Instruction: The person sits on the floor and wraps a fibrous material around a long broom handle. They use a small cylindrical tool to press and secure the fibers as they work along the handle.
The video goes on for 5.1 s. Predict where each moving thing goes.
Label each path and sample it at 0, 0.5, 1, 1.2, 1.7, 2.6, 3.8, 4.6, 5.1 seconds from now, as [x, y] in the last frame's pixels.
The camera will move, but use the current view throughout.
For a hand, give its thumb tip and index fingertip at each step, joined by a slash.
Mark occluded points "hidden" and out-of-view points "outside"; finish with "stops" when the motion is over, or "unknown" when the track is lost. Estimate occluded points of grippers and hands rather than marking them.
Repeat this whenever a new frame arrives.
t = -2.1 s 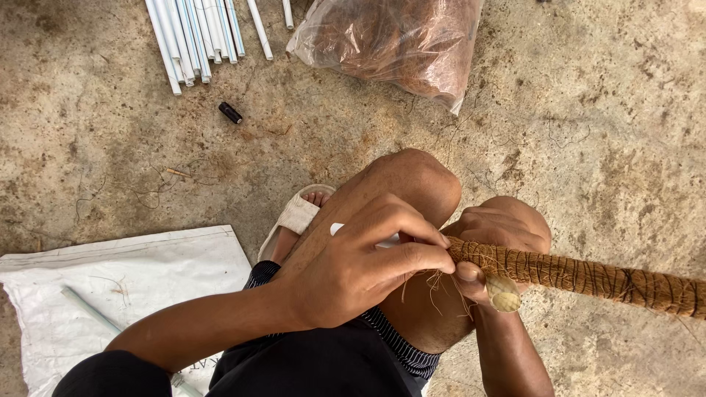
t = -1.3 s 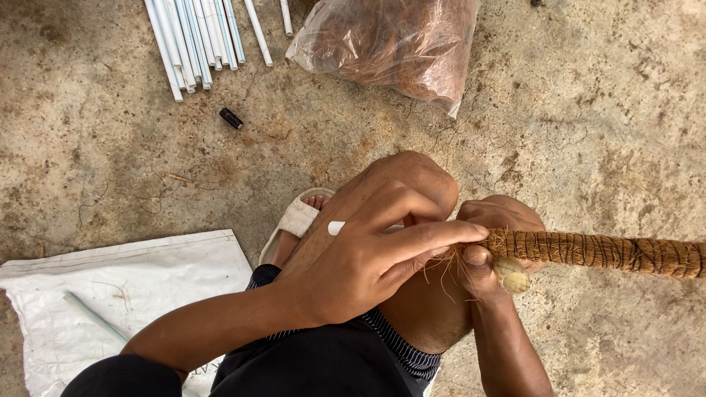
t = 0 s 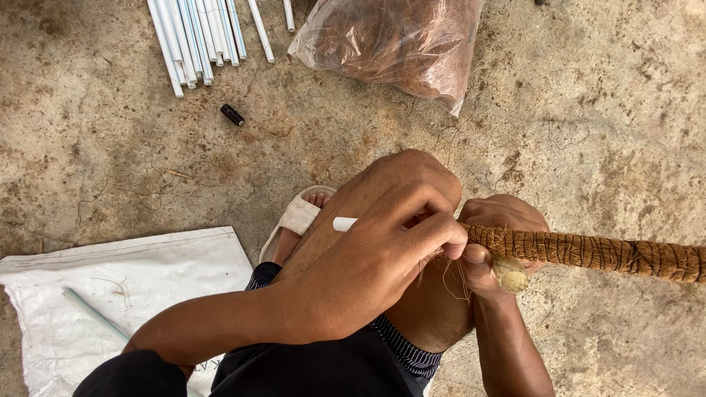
white pipe wrapped in brown fiber: [541, 247] [541, 238] [553, 197] [560, 196] [566, 197] [570, 192] [567, 180] stops
cream tube spool of black thread: [507, 272] [516, 264] [530, 223] [529, 220] [534, 219] [535, 212] [533, 207] [529, 212] [525, 207]
left hand: [451, 256]/[453, 255] [452, 255]/[463, 252] [461, 251]/[470, 221] [485, 241]/[476, 216] [495, 209]/[488, 200] [478, 225]/[499, 217] [491, 197]/[455, 196] [488, 198]/[451, 218] [498, 207]/[496, 158]
right hand: [461, 249]/[475, 229] [482, 243]/[480, 221] [503, 194]/[494, 203] [498, 192]/[491, 205] [509, 184]/[491, 205] [512, 181]/[493, 210] [510, 185]/[524, 187] [499, 187]/[494, 186] [497, 185]/[512, 183]

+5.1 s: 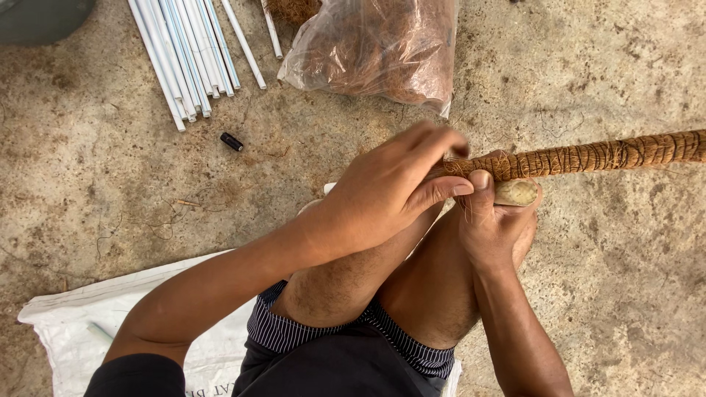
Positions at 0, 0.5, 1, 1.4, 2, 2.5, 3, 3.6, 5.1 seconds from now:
white pipe wrapped in brown fiber: [541, 162] [549, 151] [549, 146] [548, 145] [549, 145] [553, 141] [523, 143] hidden [486, 35]
cream tube spool of black thread: [512, 194] [517, 183] [515, 181] [516, 179] [514, 180] [514, 177] [509, 171] hidden [369, 173]
left hand: [468, 192]/[464, 148] [470, 185]/[483, 169] [466, 182]/[479, 163] [469, 185]/[475, 177] [472, 190]/[459, 180] [470, 189]/[465, 177] [472, 191]/[463, 177] [421, 197]/[423, 178] [352, 142]/[331, 115]
right hand: [480, 176]/[497, 173] [488, 168]/[503, 169] [483, 166]/[497, 167] [487, 166]/[500, 170] [484, 168]/[501, 170] [486, 164]/[499, 165] [482, 162]/[483, 175] [379, 89]/[377, 99] [373, 174]/[371, 172]

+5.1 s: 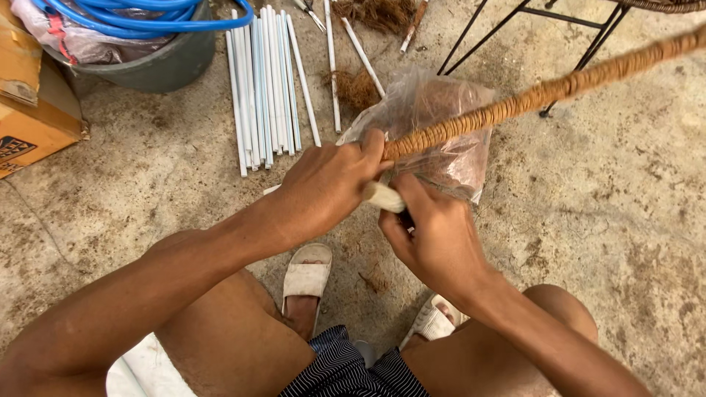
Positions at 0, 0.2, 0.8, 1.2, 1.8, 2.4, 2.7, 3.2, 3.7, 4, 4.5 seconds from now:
white pipe wrapped in brown fiber: [496, 112] [524, 189] [493, 257] [501, 305] [449, 287] [386, 81] [409, 95] [408, 113] [433, 136] [427, 135] [440, 150]
cream tube spool of black thread: [395, 205] [391, 230] [421, 208] [411, 216] [379, 188] [398, 159] [398, 174] [392, 177] [384, 203] [381, 223] [391, 229]
left hand: [385, 179]/[371, 158] [361, 209]/[361, 210] [377, 258]/[367, 226] [367, 262]/[358, 238] [347, 209]/[351, 198] [357, 140]/[355, 165] [363, 153]/[355, 179] [365, 161]/[364, 167] [360, 191]/[361, 176] [357, 202]/[358, 209] [357, 215]/[352, 195]
right hand: [398, 207]/[397, 205] [430, 200]/[407, 199] [426, 240]/[411, 221] [395, 244]/[394, 240] [365, 200]/[357, 201] [374, 162]/[379, 177] [379, 176]/[384, 191] [372, 185]/[375, 197] [368, 204]/[363, 208] [372, 227]/[367, 227] [383, 237]/[385, 232]

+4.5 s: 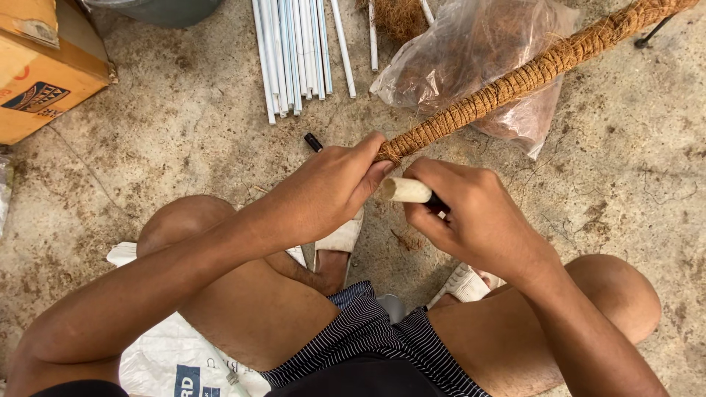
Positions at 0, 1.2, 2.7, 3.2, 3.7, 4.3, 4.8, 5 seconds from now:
white pipe wrapped in brown fiber: [491, 97] [545, 230] [499, 284] [492, 290] [505, 207] [463, 90] [423, 59] [420, 55]
cream tube spool of black thread: [420, 194] [415, 193] [399, 187] [395, 197] [394, 144] [442, 71] [461, 89] [465, 103]
left hand: [381, 176]/[378, 151] [396, 241]/[364, 236] [376, 219]/[366, 207] [356, 224]/[365, 219] [356, 187]/[347, 197] [412, 138]/[433, 173] [389, 89]/[422, 128] [383, 84]/[418, 123]
right hand: [410, 203]/[412, 197] [416, 226]/[397, 218] [396, 213]/[389, 194] [388, 228]/[382, 210] [381, 170]/[378, 164] [432, 113]/[421, 105] [438, 107]/[421, 121] [435, 104]/[418, 113]

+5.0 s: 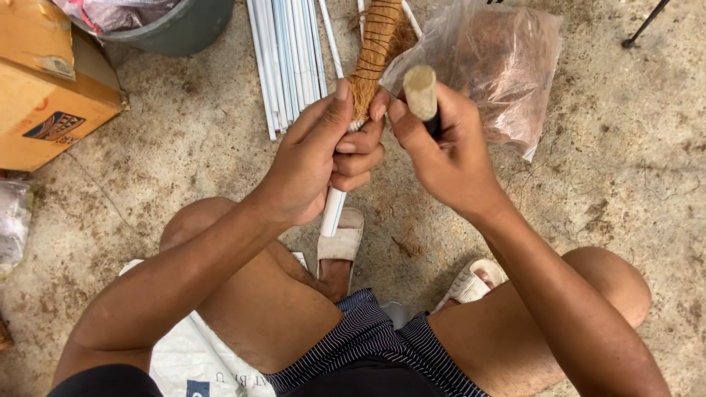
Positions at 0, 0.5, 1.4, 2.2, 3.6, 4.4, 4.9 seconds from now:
white pipe wrapped in brown fiber: [372, 61] [455, 59] [473, 89] [478, 85] [479, 57] [424, 59] [504, 185]
cream tube spool of black thread: [424, 104] [430, 105] [495, 115] [459, 130] [462, 86] [410, 137] [424, 145]
left hand: [339, 90]/[378, 125] [387, 121]/[377, 91] [392, 142]/[409, 179] [384, 124]/[388, 126] [412, 85]/[384, 58] [390, 107]/[379, 111] [396, 202]/[365, 189]
right hand: [393, 106]/[381, 116] [405, 106]/[410, 145] [444, 119]/[462, 151] [412, 121]/[427, 151] [431, 76]/[431, 121] [401, 136]/[398, 142] [429, 169]/[415, 153]

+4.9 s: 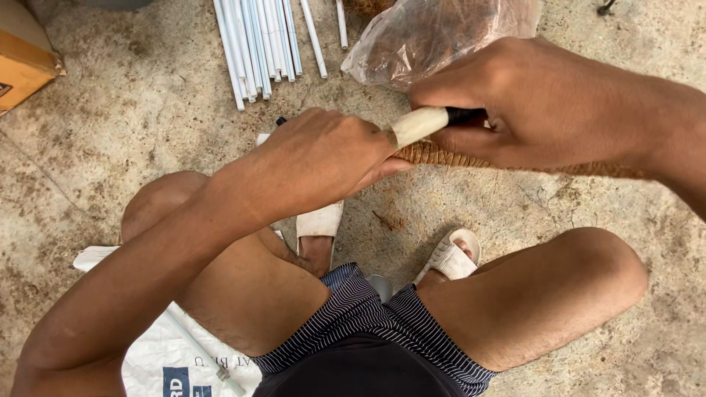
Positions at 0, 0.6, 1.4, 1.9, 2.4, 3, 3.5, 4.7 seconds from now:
white pipe wrapped in brown fiber: [513, 164] [505, 255] [469, 88] [444, 7] [702, 148] [512, 225] [476, 225] [447, 235]
cream tube spool of black thread: [436, 120] [424, 166] [395, 127] [394, 121] [397, 146] [412, 120] [423, 108] [434, 112]
left hand: [400, 182]/[363, 168] [369, 222]/[366, 203] [345, 120]/[362, 140] [368, 84]/[355, 110] [382, 177]/[358, 165] [380, 195]/[378, 165] [371, 166]/[382, 146] [371, 151]/[374, 158]
right hand: [441, 147]/[424, 129] [409, 195]/[409, 198] [377, 119]/[373, 137] [371, 116]/[370, 133] [404, 155]/[400, 148] [414, 155]/[401, 141] [399, 133]/[400, 135] [409, 131]/[414, 137]

